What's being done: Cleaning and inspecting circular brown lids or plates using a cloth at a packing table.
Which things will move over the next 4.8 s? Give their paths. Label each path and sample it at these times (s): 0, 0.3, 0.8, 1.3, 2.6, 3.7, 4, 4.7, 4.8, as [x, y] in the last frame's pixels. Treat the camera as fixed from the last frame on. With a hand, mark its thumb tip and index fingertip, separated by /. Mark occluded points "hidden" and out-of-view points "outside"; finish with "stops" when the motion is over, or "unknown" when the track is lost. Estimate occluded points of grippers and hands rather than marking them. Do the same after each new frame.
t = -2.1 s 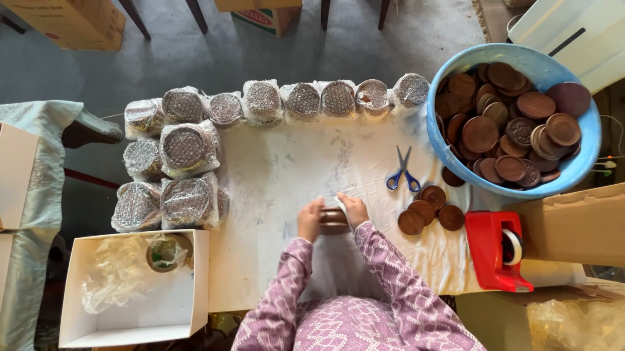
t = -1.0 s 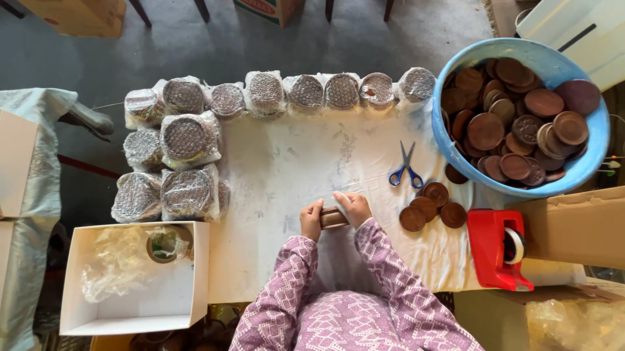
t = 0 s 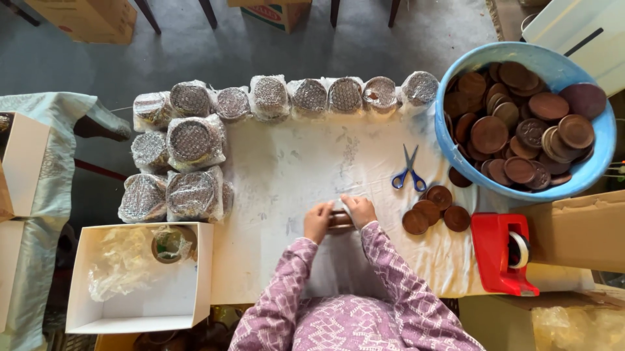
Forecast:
round wooden bowl: [339, 220] [343, 218] [330, 202] [339, 208] [340, 210] [346, 209] [340, 215] [344, 219] [344, 218]
white wiping cloth: [344, 207] [345, 205] [339, 201] [328, 202] [347, 212] [340, 202] [345, 202] [356, 216] [356, 214]
left hand: [327, 200]/[329, 211] [334, 198]/[337, 209] [306, 205]/[323, 198] [308, 211]/[316, 200] [316, 206]/[325, 199] [312, 210]/[326, 202] [318, 209]/[328, 202] [327, 202]/[321, 198] [326, 202]/[324, 197]
right hand: [343, 196]/[345, 204] [346, 197]/[346, 207] [326, 219]/[329, 199] [312, 221]/[313, 198] [335, 229]/[336, 205] [321, 218]/[324, 194] [345, 200]/[350, 182] [360, 205]/[357, 213] [363, 203]/[360, 211]

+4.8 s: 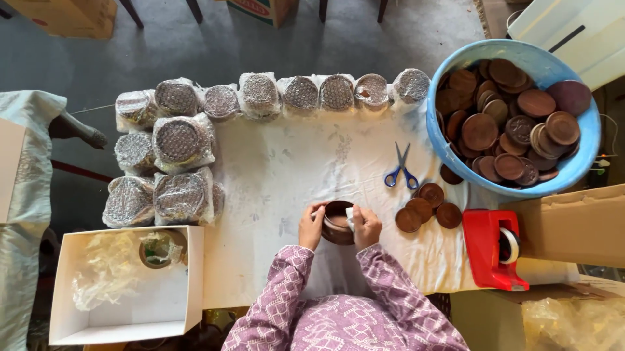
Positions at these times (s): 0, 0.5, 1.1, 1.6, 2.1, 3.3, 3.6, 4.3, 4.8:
round wooden bowl: [339, 221] [324, 226] [335, 215] stops
white wiping cloth: [351, 217] [367, 214] [339, 207] [334, 208] [336, 206] [337, 218] [336, 214] [337, 209] [334, 221]
left hand: [320, 205]/[318, 200] [344, 252]/[301, 221] [344, 244]/[315, 207] stops
right hand: [358, 206]/[355, 214] [383, 198]/[382, 201] [339, 217]/[339, 209] [342, 224]/[336, 224] [343, 236]/[327, 217] [357, 205]/[357, 194] [333, 229]/[332, 223] [337, 218]/[337, 210] [328, 215]/[333, 214]

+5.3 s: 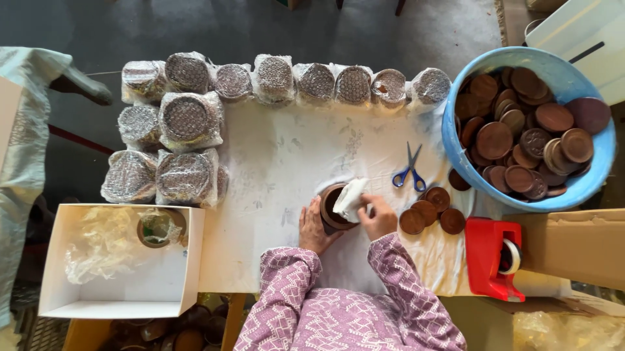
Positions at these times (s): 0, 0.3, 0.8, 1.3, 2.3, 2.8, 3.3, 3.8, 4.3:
white wiping cloth: [350, 198] [337, 201] [341, 202] [337, 210] [333, 211] [350, 222] [384, 250] [378, 261] [379, 262]
left hand: [345, 233]/[318, 198] [346, 232]/[318, 198] [345, 233]/[320, 199] [345, 234]/[319, 200] [342, 231]/[318, 200] [339, 232]/[318, 200] [396, 242]/[392, 230] [388, 259]/[387, 258] [389, 258]/[388, 258]
right hand: [362, 206]/[362, 196] [340, 216]/[335, 209] [339, 210]/[340, 204] [336, 215]/[347, 208] [337, 216]/[327, 211] [356, 231]/[349, 222] [395, 246]/[391, 230] [534, 152]/[570, 133] [544, 144]/[576, 129]

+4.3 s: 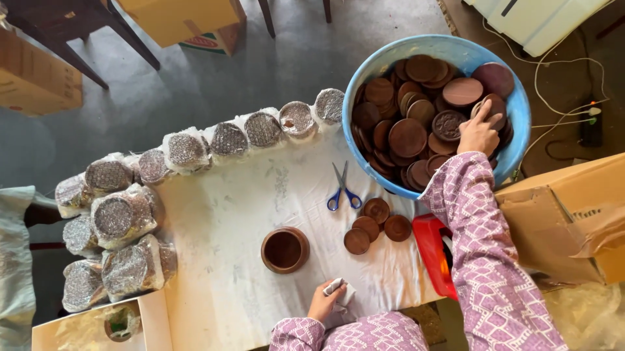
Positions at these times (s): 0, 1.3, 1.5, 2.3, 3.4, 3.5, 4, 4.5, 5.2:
bunch of small brown lids: [375, 226] [377, 230] [370, 229] [386, 236] [418, 172] stops
small dark brown lid: [381, 193] [381, 193] [381, 193] [381, 193] [381, 193] [381, 193] [376, 210] [376, 225] [428, 155]
brown wooden lid with ring groove: [490, 110] [324, 242] stops
left hand: [344, 287]/[346, 285] [341, 298]/[344, 294] [342, 298]/[344, 294] [339, 298]/[342, 294] [339, 297]/[343, 293] [340, 296]/[344, 293] [338, 296]/[343, 291] [339, 295]/[343, 291] [324, 276]/[341, 278]
right hand: [470, 122]/[493, 98] [343, 253]/[346, 224] [356, 242]/[374, 198] [382, 241]/[386, 224] [410, 193]/[401, 191] [393, 199]/[388, 197] [369, 216]/[381, 202] [373, 220]/[375, 213] [328, 285]/[331, 262]

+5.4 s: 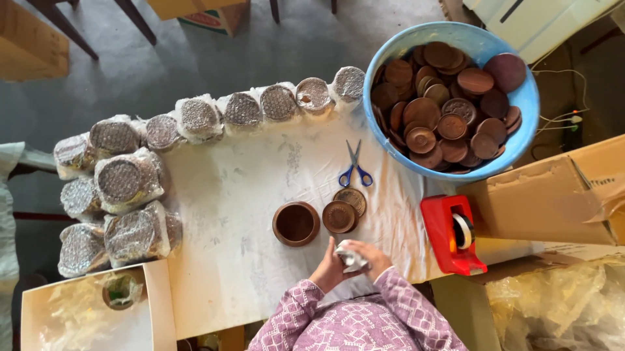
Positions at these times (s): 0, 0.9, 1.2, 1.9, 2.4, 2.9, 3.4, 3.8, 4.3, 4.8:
white wiping cloth: [351, 257] [388, 226] [373, 230] [304, 245] [299, 243] [300, 240] [298, 245] [296, 259] [302, 253] [303, 258]
brown wooden lid with ring groove: [338, 216] [333, 236] [298, 248] [308, 247] [306, 245] [305, 243] stops
left hand: [333, 238]/[355, 246] [338, 241]/[330, 237] [298, 254]/[299, 247] [286, 242]/[308, 235] [294, 243]/[313, 235] [285, 243]/[300, 230] [280, 244]/[294, 230] [271, 244]/[289, 232] [271, 243]/[290, 238] [276, 245]/[296, 239]
right hand: [354, 272]/[344, 245] [391, 231]/[388, 223] [378, 231]/[376, 223] [318, 253]/[296, 241] [307, 248]/[289, 239] [310, 251]/[291, 236] [300, 262]/[290, 239] [302, 275]/[289, 267] [294, 270]/[284, 263] [300, 272]/[287, 259]

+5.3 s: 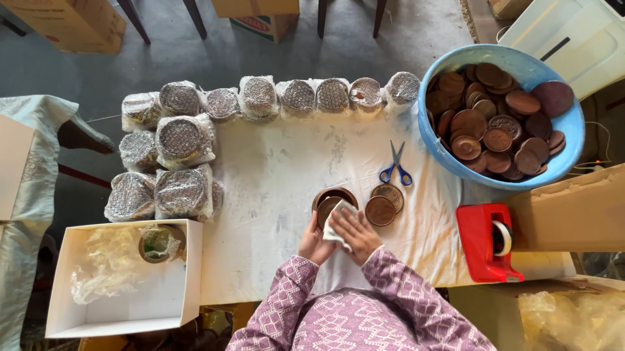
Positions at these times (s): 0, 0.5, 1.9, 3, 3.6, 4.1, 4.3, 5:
white wiping cloth: [340, 224] [332, 230] [375, 233] [338, 226] [355, 193] [356, 219] [356, 213] [332, 227]
brown wooden lid with ring groove: [333, 214] [332, 218] [370, 234] [335, 227] [353, 210] [336, 211] [329, 214] [334, 214]
left hand: [314, 214]/[337, 210] [312, 217]/[334, 211] [323, 218]/[327, 208] [310, 220]/[340, 213] [354, 222]/[357, 201] [332, 215]/[316, 189] [324, 213]/[336, 207] [310, 210]/[335, 201]
right hand: [337, 240]/[330, 218] [327, 250]/[324, 224] [374, 244]/[374, 219] [330, 252]/[327, 217] [371, 203]/[349, 197] [356, 213]/[351, 210] [353, 219]/[354, 205] [327, 249]/[324, 219]

